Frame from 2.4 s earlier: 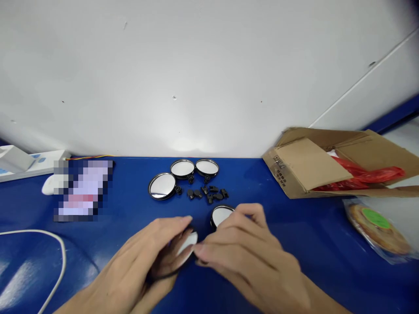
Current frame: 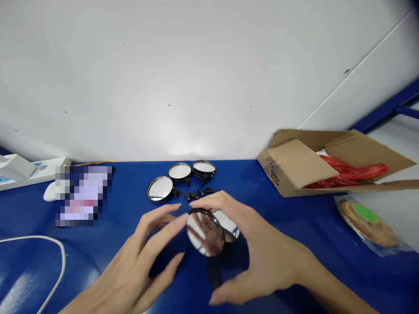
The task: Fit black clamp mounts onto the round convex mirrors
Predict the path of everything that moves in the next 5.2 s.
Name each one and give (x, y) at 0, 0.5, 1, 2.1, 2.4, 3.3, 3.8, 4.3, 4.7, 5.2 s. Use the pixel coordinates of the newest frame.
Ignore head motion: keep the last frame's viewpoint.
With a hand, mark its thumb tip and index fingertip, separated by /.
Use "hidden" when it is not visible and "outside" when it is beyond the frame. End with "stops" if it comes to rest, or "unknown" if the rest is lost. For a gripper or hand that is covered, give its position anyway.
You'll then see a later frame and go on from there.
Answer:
round convex mirror: (206, 232) (173, 238) (172, 258) (162, 252) (159, 249) (157, 235) (178, 173) (178, 169) stops
black clamp mount: (214, 272) (180, 271) (186, 290) (214, 193) (210, 194) hidden hidden hidden hidden hidden
left hand: (167, 251)/(185, 221) (150, 249)/(180, 237) (157, 285)/(188, 258) (157, 253)/(181, 248) (156, 247)/(179, 245) (155, 240)/(177, 230) (157, 221)/(151, 189) (159, 225)/(156, 193) (159, 226)/(159, 194) (163, 230)/(163, 198)
right hand: (212, 307)/(192, 207) (173, 281)/(191, 273) (179, 275)/(188, 282) (214, 194)/(210, 190) (211, 193)/(206, 191) (169, 264)/(176, 252) (189, 183)/(189, 186) (187, 176)/(186, 178) (190, 184)/(190, 179) (217, 269)/(210, 217)

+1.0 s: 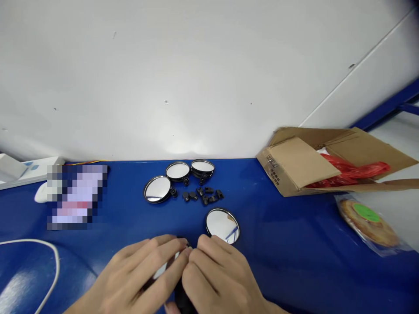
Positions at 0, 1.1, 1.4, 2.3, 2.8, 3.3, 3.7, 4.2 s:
round convex mirror: (169, 263) (158, 256) (155, 253) (153, 239) (176, 173) (176, 168) stops
black clamp mount: (183, 298) (214, 193) (210, 194) hidden hidden hidden hidden hidden
left hand: (153, 291)/(186, 262) (154, 257)/(179, 252) (152, 250)/(177, 248) (152, 243)/(175, 233) (154, 223)/(148, 189) (156, 227)/(153, 194) (157, 228)/(156, 195) (161, 233)/(161, 199)
right hand: (176, 283)/(186, 288) (214, 194)/(209, 190) (211, 193)/(205, 191) (166, 270)/(173, 257) (187, 183)/(187, 186) (185, 176)/(185, 177) (189, 184)/(188, 179) (216, 272)/(209, 219)

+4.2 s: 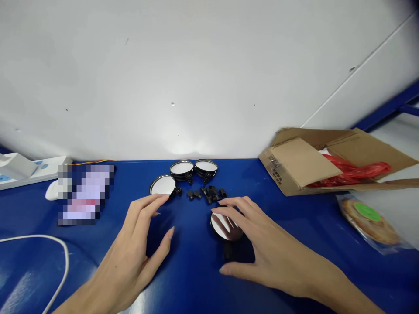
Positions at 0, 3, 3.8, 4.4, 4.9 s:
round convex mirror: (227, 225) hidden (159, 217) (154, 195) (169, 208)
black clamp mount: (228, 252) (212, 218) (205, 204) (203, 202) hidden
right hand: (221, 267)/(214, 216) (197, 224)/(211, 247) (203, 206)/(199, 203) (200, 202)/(202, 202) (179, 225)/(186, 229)

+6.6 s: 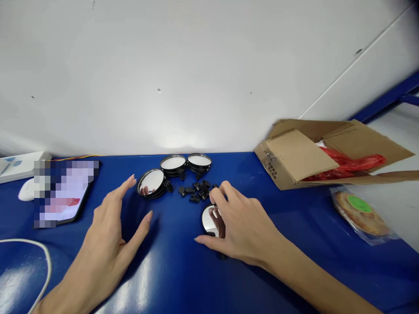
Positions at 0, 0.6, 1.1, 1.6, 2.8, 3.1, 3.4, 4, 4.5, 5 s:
round convex mirror: (217, 222) (186, 278) (167, 246) (153, 282) (142, 230) (149, 242) (153, 246) (155, 259) (204, 168) (199, 158)
black clamp mount: (220, 260) (218, 287) (201, 239) (200, 262) (228, 205) (209, 213) (208, 210) stops
left hand: (148, 214)/(134, 179) (155, 276)/(193, 271) (142, 253)/(170, 238) (152, 270)/(187, 249) (151, 226)/(167, 212) (147, 241)/(168, 224) (146, 243)/(169, 228) (145, 253)/(173, 237) (147, 229)/(153, 197) (156, 255)/(169, 221)
right hand: (198, 235)/(214, 208) outside/(189, 253) (185, 246)/(201, 255) (178, 280)/(203, 288) (211, 197)/(230, 213) (202, 213)/(222, 220) (203, 206)/(209, 206) (187, 258)/(188, 257) (220, 183)/(217, 183) (202, 163)/(198, 167)

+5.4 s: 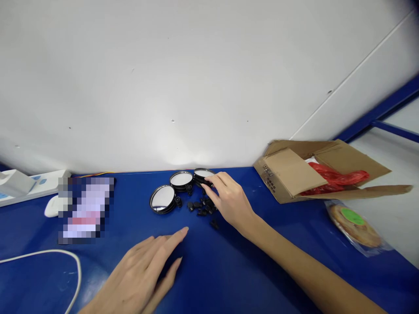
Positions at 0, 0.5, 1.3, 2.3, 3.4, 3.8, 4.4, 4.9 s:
round convex mirror: (162, 198) (162, 198) (162, 201) (162, 199) (162, 199) (162, 198) (167, 211) (173, 226)
black clamp mount: (214, 224) (214, 224) hidden (212, 223) (211, 224) (211, 223) (213, 226) (208, 234)
left hand: (170, 268)/(181, 236) (173, 246)/(179, 223) (176, 209)/(161, 187) (173, 207)/(160, 185) (173, 206)/(161, 183) (173, 204)/(162, 184) (182, 223)/(166, 190) (186, 235)/(181, 199)
right hand: (206, 183)/(204, 183) (218, 205)/(211, 206) (216, 216)/(212, 217) (210, 223)/(217, 221) (211, 224)/(217, 228) (211, 225)/(218, 228) (212, 227)/(220, 232) (206, 237)/(216, 241)

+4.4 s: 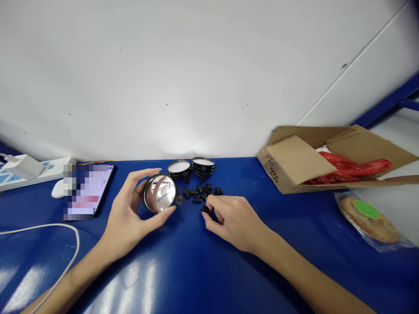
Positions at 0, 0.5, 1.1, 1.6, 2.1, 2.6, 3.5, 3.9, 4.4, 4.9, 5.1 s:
round convex mirror: (160, 194) (165, 208) (164, 207) (165, 208) (165, 212) (165, 217) (169, 223) (170, 222) (171, 222) (177, 217) (179, 219)
black clamp mount: (208, 211) (203, 219) (202, 219) (203, 209) (201, 207) (200, 210) (200, 218) (200, 217) (198, 218) (198, 231) (199, 233)
left hand: (173, 204)/(159, 172) (178, 217)/(173, 182) (181, 218)/(170, 190) (184, 207)/(174, 201) (183, 215)/(180, 207) (182, 218)/(184, 212) (185, 223)/(188, 220) (187, 224)/(188, 221) (189, 217)/(181, 200) (188, 229)/(178, 190) (185, 231)/(174, 182)
right hand: (207, 212)/(214, 217) (201, 222)/(209, 225) (198, 221)/(204, 219) (201, 213)/(199, 209) (197, 213)/(195, 207) (195, 216)/(193, 207) (195, 224)/(195, 215) (193, 226)/(195, 218) (192, 225)/(189, 215) (198, 230)/(197, 232) (198, 238)/(199, 238)

